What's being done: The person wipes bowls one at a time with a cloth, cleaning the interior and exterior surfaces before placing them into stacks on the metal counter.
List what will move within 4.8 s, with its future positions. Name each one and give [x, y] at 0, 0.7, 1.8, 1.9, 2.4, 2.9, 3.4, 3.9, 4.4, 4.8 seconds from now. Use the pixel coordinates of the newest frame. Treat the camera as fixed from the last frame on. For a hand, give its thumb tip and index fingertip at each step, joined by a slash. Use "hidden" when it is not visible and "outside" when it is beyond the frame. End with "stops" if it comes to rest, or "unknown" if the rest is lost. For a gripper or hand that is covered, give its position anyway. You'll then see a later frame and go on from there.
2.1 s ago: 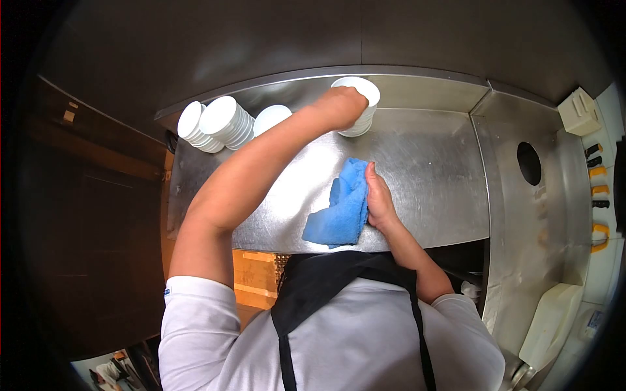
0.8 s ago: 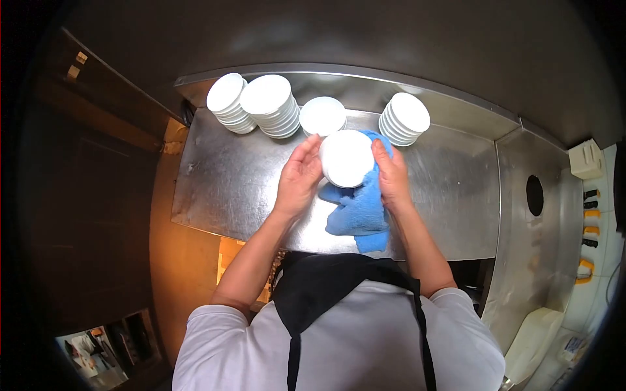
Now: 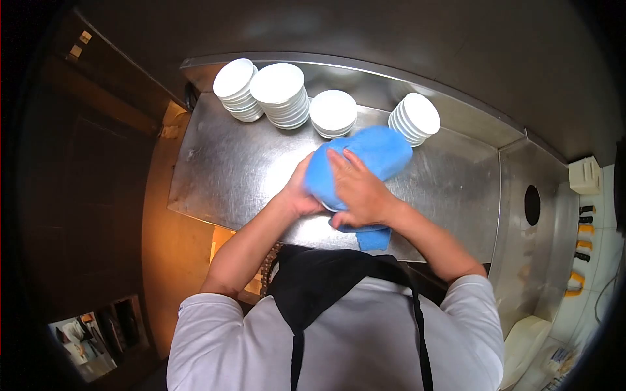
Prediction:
blue cloth: [360, 161] [358, 188] [355, 191] [354, 189] [355, 206] [349, 190] [357, 202] [380, 202] [395, 205] [401, 209]
small white bowl: [328, 188] [327, 193] [322, 169] [322, 170] [341, 172] [341, 164] [337, 105] [332, 106] stops
small white bowl: [420, 114] [420, 114] [420, 114] [420, 114] [420, 114] [420, 114] [420, 114] [420, 114] [420, 113] [426, 102]
left hand: [318, 148]/[347, 157] [331, 162]/[352, 174] [317, 143]/[333, 153] [318, 143]/[335, 155] [313, 159]/[336, 157] [340, 184]/[346, 177] [345, 136]/[352, 126] [382, 128]/[381, 106] [405, 127]/[407, 126] [418, 119]/[416, 115]
right hand: [330, 217]/[331, 181] [343, 225]/[334, 192] [310, 214]/[316, 173] [312, 206]/[321, 170] [372, 149]/[365, 160] [348, 156]/[345, 148] [375, 162]/[361, 170] [413, 168]/[392, 174] [421, 176]/[402, 183] [435, 183]/[417, 186]

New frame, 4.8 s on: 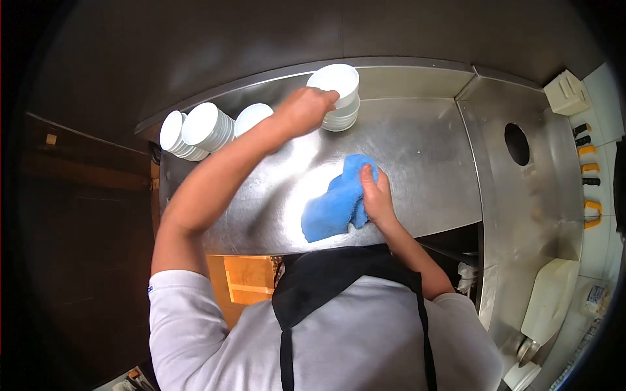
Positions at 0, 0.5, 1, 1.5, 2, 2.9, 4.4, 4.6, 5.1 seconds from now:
blue cloth: [338, 200] [340, 212] [309, 206] [272, 207] [292, 177] [283, 227] [280, 228] [283, 227] [291, 187]
small white bowl: [335, 85] [327, 170] [298, 176] [268, 162] [267, 176] [277, 181] [267, 178] [278, 181] [274, 186]
left hand: [329, 107]/[327, 103] [322, 197]/[329, 191] [281, 205]/[289, 198] [252, 167]/[263, 146] [244, 159]/[273, 157] [262, 171]/[268, 156] [266, 182]/[258, 158] [254, 167]/[274, 158] [256, 164]/[275, 156]
right hand: [365, 165]/[353, 171] [347, 144]/[331, 156] [300, 142]/[290, 141] [257, 195]/[263, 182] [269, 225]/[257, 191] [274, 211]/[277, 191] [271, 208]/[275, 194] [287, 214]/[281, 205] [285, 218]/[276, 182]

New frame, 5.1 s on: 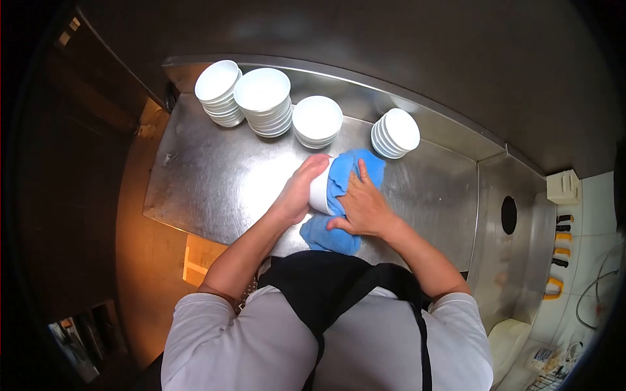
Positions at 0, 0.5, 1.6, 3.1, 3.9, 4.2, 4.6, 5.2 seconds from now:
blue cloth: [342, 195] [345, 223] [355, 209] [367, 214] [365, 216] [360, 217] stops
small white bowl: [323, 188] [335, 183] [324, 109] [318, 112] stops
small white bowl: [401, 129] [401, 129] [401, 129] [405, 131] [402, 130] [399, 128] [393, 140] [390, 139]
short stack of white bowls: [392, 138] [392, 138] [392, 138] [392, 138] [392, 138] [393, 144] [387, 152] [384, 144]
left hand: [321, 159]/[337, 158] [318, 159]/[336, 158] [322, 141]/[333, 134] [381, 142]/[385, 143] [383, 143]/[385, 142] [381, 146]/[384, 144] [369, 146]/[372, 145] [370, 160]/[370, 156]
right hand: [325, 224]/[328, 184] [355, 184]/[351, 179] [405, 162]/[379, 166] [422, 182]/[391, 185] [421, 187]/[392, 188] [403, 185]/[390, 191] [399, 185]/[386, 188] [395, 185]/[382, 187]

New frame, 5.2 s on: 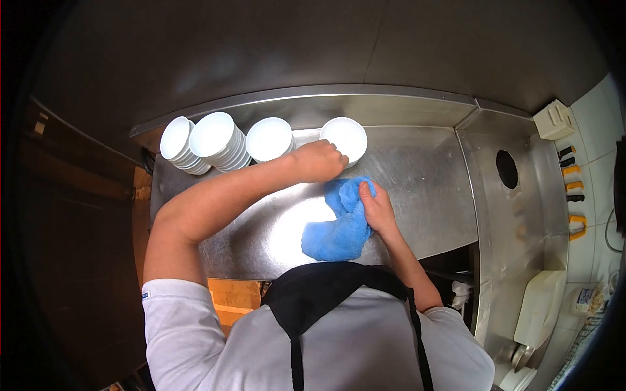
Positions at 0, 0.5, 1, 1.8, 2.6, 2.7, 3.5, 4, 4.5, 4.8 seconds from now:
blue cloth: [339, 225] [336, 227] [346, 224] [346, 224] [342, 219] [326, 213] [314, 237] [317, 217] [343, 214] [325, 205]
small white bowl: [344, 140] [343, 142] [358, 149] [358, 158] [296, 188] [306, 204] [289, 205] [292, 191] [310, 188] [290, 203]
left hand: [331, 166]/[331, 163] [332, 164]/[334, 161] [338, 173]/[336, 171] [334, 187]/[344, 185] [293, 202]/[300, 191] [308, 207]/[316, 198] [297, 232]/[302, 223] [307, 218]/[303, 201] [282, 205]/[265, 183] [268, 199]/[285, 177]
right hand: [361, 183]/[353, 188] [347, 195]/[354, 187] [368, 183]/[373, 148] [472, 173]/[461, 176] [349, 201]/[355, 188] [324, 208]/[329, 193] [306, 189]/[301, 176] [322, 164]/[307, 165] [330, 152]/[316, 159] [305, 239]/[301, 227]

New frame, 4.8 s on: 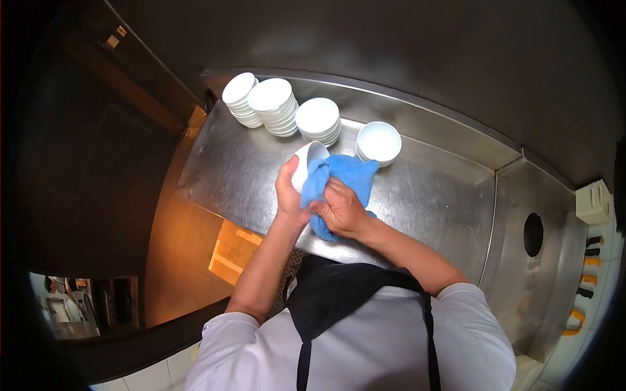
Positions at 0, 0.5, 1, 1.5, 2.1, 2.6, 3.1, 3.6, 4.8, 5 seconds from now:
blue cloth: [340, 184] [342, 181] [336, 215] [331, 212] [333, 216] [329, 225] [355, 211] [346, 211] [343, 221] [343, 220]
small white bowl: [309, 166] [315, 192] [319, 180] [318, 179] [317, 184] [319, 184] [323, 211] [319, 197] [335, 149] [319, 108]
left hand: [293, 158]/[316, 147] [309, 162]/[335, 165] [305, 157]/[326, 162] [304, 162]/[321, 158] [305, 169]/[318, 157] [314, 175]/[322, 162] [323, 182]/[340, 186] [308, 170]/[330, 177] [341, 180]/[342, 170] [328, 133]/[332, 128]
right hand: [309, 202]/[311, 192] [324, 218]/[319, 193] [314, 214]/[320, 202] [312, 217]/[318, 197] [313, 215]/[322, 200] [318, 212]/[326, 196] [339, 237]/[326, 215] [323, 221]/[322, 205] [351, 184]/[349, 185] [350, 191]/[355, 194]

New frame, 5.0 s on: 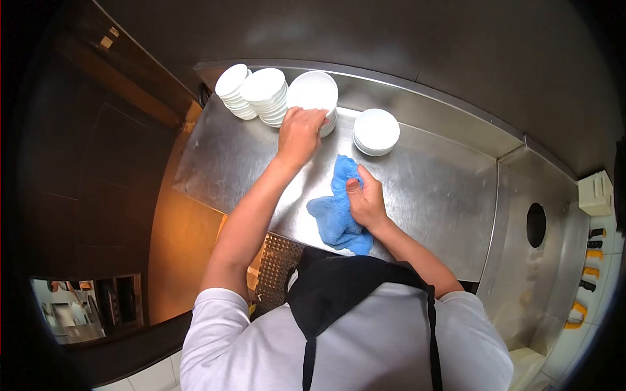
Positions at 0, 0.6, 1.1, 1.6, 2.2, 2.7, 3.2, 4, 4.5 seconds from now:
blue cloth: [340, 210] [373, 203] [387, 204] [375, 195] [368, 196] [365, 210] [374, 194] [347, 211] [361, 180]
small white bowl: [377, 129] [377, 129] [375, 123] [374, 158] [353, 176] [342, 171] [320, 180] [331, 184] [322, 187]
left hand: [322, 121]/[326, 115] [350, 122]/[350, 102] [365, 147]/[371, 144] [378, 176]/[379, 174] [348, 197]/[358, 188] [344, 175]/[333, 152] [298, 160]/[326, 156] [318, 162]/[337, 160] [317, 158]/[341, 161]
right hand: [346, 180]/[352, 183] [408, 174]/[398, 174] [424, 169]/[413, 172] [379, 159]/[382, 143] [369, 136]/[343, 136] [359, 151]/[357, 158] [418, 155]/[405, 155] [352, 169]/[342, 188] [322, 217]/[330, 167]

